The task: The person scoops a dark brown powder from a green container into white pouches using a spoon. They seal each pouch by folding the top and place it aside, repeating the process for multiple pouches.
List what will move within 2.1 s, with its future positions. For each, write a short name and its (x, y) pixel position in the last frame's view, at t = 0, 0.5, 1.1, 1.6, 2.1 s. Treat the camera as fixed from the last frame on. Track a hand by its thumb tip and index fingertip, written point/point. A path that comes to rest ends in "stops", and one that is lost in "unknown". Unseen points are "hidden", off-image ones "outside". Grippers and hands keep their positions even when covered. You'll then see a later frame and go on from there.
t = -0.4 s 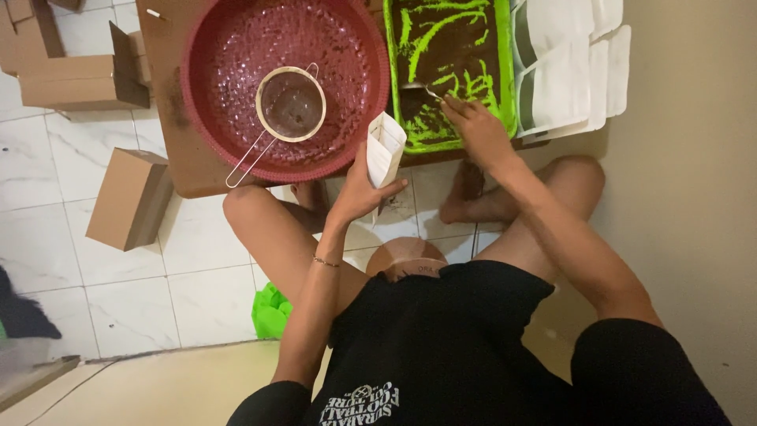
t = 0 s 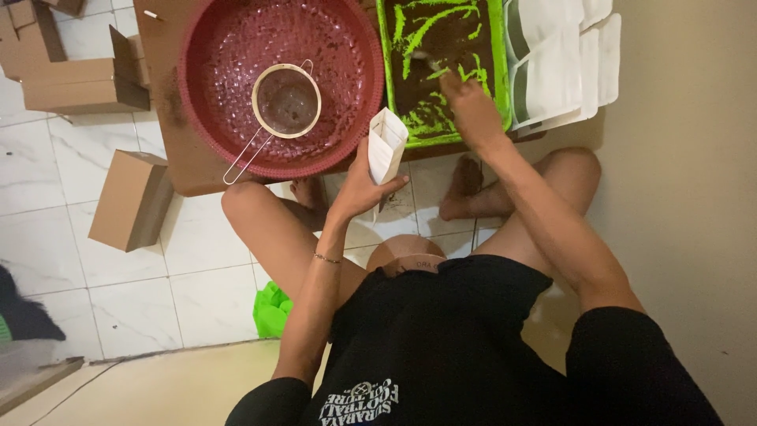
white pouch: (386, 147) (385, 148) (382, 149) (388, 141) (405, 132)
metal spoon: (435, 69) (464, 93) (415, 119) (444, 103) (446, 116)
left hand: (409, 180)/(381, 132) (411, 183)/(380, 132) (406, 183)/(373, 131) (407, 174)/(380, 125) (424, 157)/(397, 103)
right hand: (460, 99)/(444, 81) (480, 127)/(469, 102) (430, 144)/(419, 124) (474, 130)/(466, 111) (494, 151)/(473, 131)

